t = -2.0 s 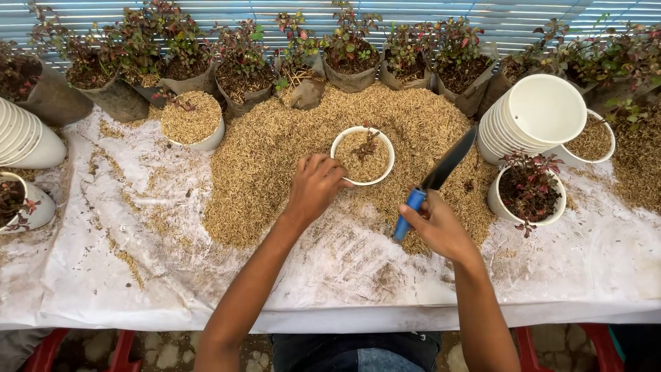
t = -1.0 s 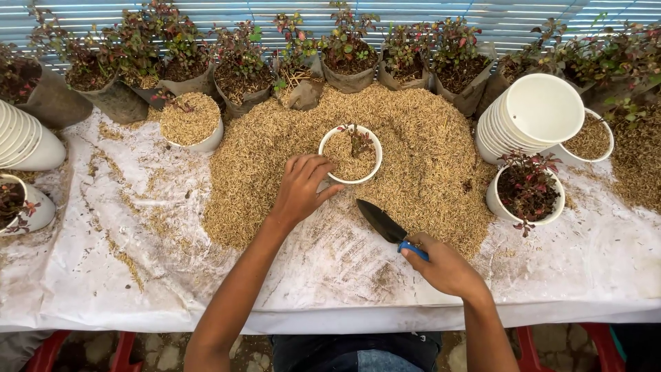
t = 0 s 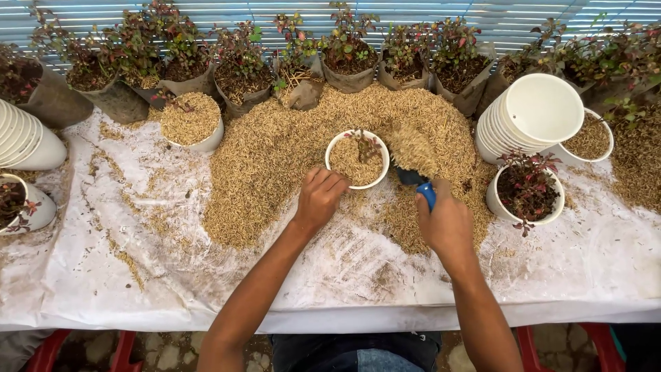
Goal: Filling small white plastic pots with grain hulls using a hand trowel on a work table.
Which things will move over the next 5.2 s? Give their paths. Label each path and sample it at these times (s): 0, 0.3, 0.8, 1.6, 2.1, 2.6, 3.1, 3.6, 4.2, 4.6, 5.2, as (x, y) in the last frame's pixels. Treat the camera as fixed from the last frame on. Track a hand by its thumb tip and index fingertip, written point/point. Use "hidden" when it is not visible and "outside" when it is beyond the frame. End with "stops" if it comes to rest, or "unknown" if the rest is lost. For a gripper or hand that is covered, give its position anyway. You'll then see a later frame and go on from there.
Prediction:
hand trowel with blue handle: (417, 174) (407, 166) (408, 161) (392, 153) (399, 159) (406, 173) (416, 223) (393, 184) (418, 162) (426, 136) (395, 143)
left hand: (348, 184)/(348, 186) (355, 186)/(355, 188) (353, 172)/(340, 143) (381, 186)/(342, 132) (386, 186)/(342, 137) (388, 181)/(341, 139) (351, 187)/(347, 170) (353, 185)/(352, 182) (354, 185)/(355, 187) (379, 187)/(348, 136) (383, 189)/(344, 128)
right hand: (417, 201)/(428, 189) (409, 191)/(419, 173) (411, 192)/(419, 176) (402, 180)/(403, 165) (413, 185)/(413, 174) (414, 202)/(417, 190) (428, 247)/(429, 239) (391, 198)/(397, 190) (421, 191)/(429, 176) (436, 166)/(442, 145) (417, 165)/(413, 155)

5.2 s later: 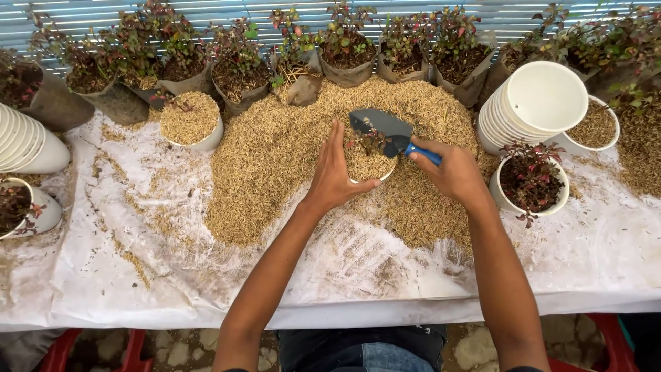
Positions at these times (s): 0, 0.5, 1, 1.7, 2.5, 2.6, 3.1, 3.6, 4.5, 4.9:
hand trowel with blue handle: (395, 136) (402, 144) (407, 170) (410, 185) (404, 151) (409, 149) (409, 166) (412, 174) (404, 196) (402, 181)
left hand: (383, 184)/(342, 123) (384, 185)/(352, 123) (385, 183)/(353, 127) (375, 183)/(361, 147) (351, 140)/(357, 109) (353, 140)/(368, 120) (362, 167)/(367, 131) (371, 182)/(364, 150) (350, 180)/(345, 171) (371, 181)/(364, 179)
right hand: (416, 158)/(413, 148) (421, 167)/(420, 157) (424, 195)/(424, 187) (427, 213)/(428, 202) (420, 174)/(421, 162) (425, 171)/(426, 162) (427, 193)/(426, 183) (430, 202)/(429, 190) (408, 217)/(411, 205) (406, 199)/(411, 188)

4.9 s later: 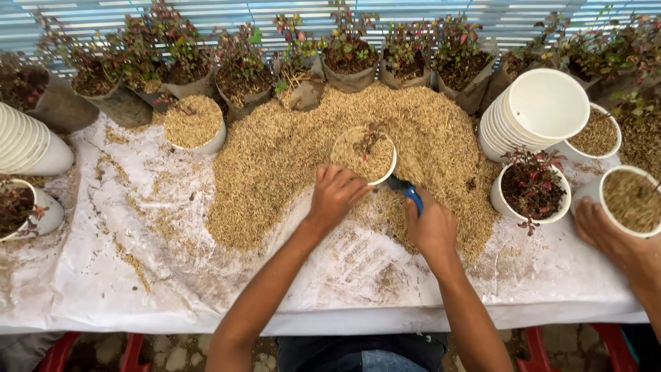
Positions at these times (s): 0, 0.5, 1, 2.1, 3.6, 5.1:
hand trowel with blue handle: (403, 187) (433, 177) (425, 153) (399, 143) (405, 197) (404, 207)
left hand: (371, 187)/(364, 185) (371, 175)/(360, 150) (371, 173)/(361, 143) (344, 163)/(337, 132) (366, 171)/(365, 147) (343, 180)/(345, 149)
right hand: (406, 204)/(411, 193) (436, 200)/(446, 182) (427, 190)/(437, 168) (417, 171)/(414, 158) (421, 229)/(420, 212) (421, 238)/(419, 220)

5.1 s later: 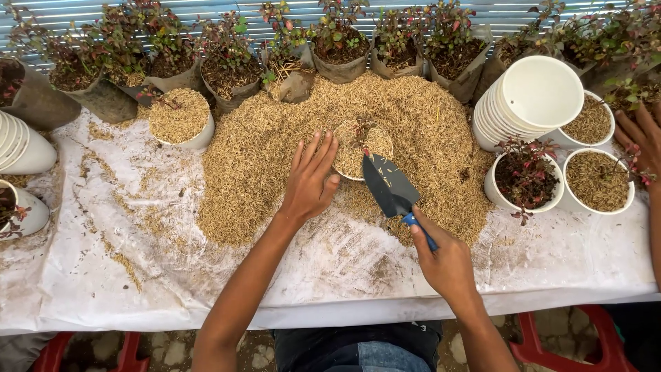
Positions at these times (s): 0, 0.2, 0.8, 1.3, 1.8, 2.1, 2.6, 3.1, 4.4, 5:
hand trowel with blue handle: (399, 199) (396, 199) (398, 198) (406, 172) (400, 150) (402, 179) (382, 198) (424, 207) (411, 148) (414, 153)
left hand: (337, 173)/(339, 141) (339, 178)/(339, 144) (348, 179)/(347, 145) (353, 177)/(353, 146) (355, 179)/(354, 148) (362, 190)/(361, 157) (330, 171)/(331, 152) (338, 177)/(338, 169) (381, 187)/(335, 128) (367, 185)/(329, 124)
right hand: (416, 231)/(415, 212) (414, 231)/(413, 213) (420, 230)/(417, 213) (423, 203)/(420, 188) (416, 180)/(414, 167) (419, 209)/(420, 193) (401, 228)/(398, 208) (438, 239)/(440, 218) (414, 186)/(420, 165) (425, 191)/(426, 173)

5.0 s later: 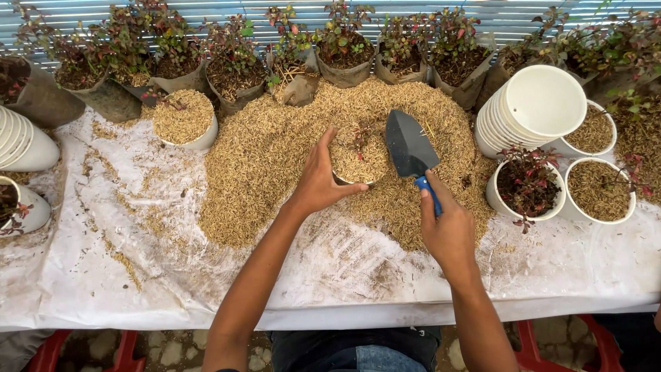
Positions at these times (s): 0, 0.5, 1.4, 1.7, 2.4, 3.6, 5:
hand trowel with blue handle: (415, 159) (401, 163) (404, 160) (405, 158) (405, 164) (384, 207) (408, 196)
left hand: (368, 190)/(331, 128) (368, 192)/(333, 130) (365, 194)/(339, 131) (365, 194)/(342, 131) (360, 195)/(346, 124) (339, 180)/(338, 171) (372, 191)/(369, 182)
right hand: (426, 197)/(427, 179) (416, 198)/(414, 181) (421, 192)/(417, 176) (419, 190)/(417, 174) (421, 193)/(415, 177) (403, 239)/(399, 220) (426, 230)/(422, 213)

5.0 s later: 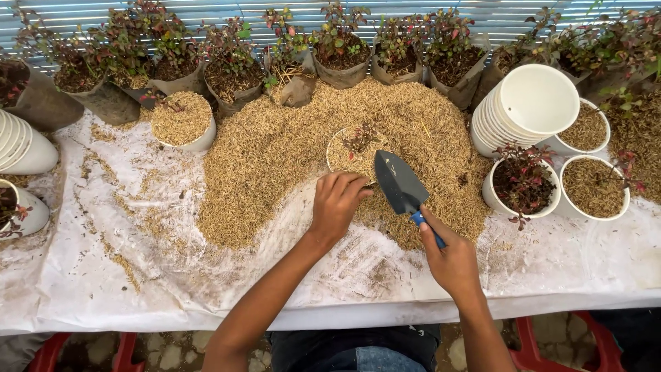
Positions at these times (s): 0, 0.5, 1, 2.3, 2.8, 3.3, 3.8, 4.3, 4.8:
hand trowel with blue handle: (407, 195) (398, 199) (396, 201) (393, 205) (395, 204) (395, 204) (404, 195) (415, 180) (404, 201)
left hand: (371, 191)/(368, 182) (330, 175)/(336, 175) (358, 188)/(355, 183) (356, 188)/(353, 183) (346, 181)/(350, 185) (349, 194)/(346, 185) (355, 187)/(355, 187) (356, 194)/(343, 166) (379, 180)/(346, 138)
right hand: (425, 229)/(421, 212) (417, 233)/(414, 215) (418, 234)/(413, 216) (411, 237)/(406, 218) (413, 237)/(411, 218) (416, 236)/(412, 219) (422, 227)/(418, 209) (431, 214)/(428, 198) (414, 221)/(413, 210)

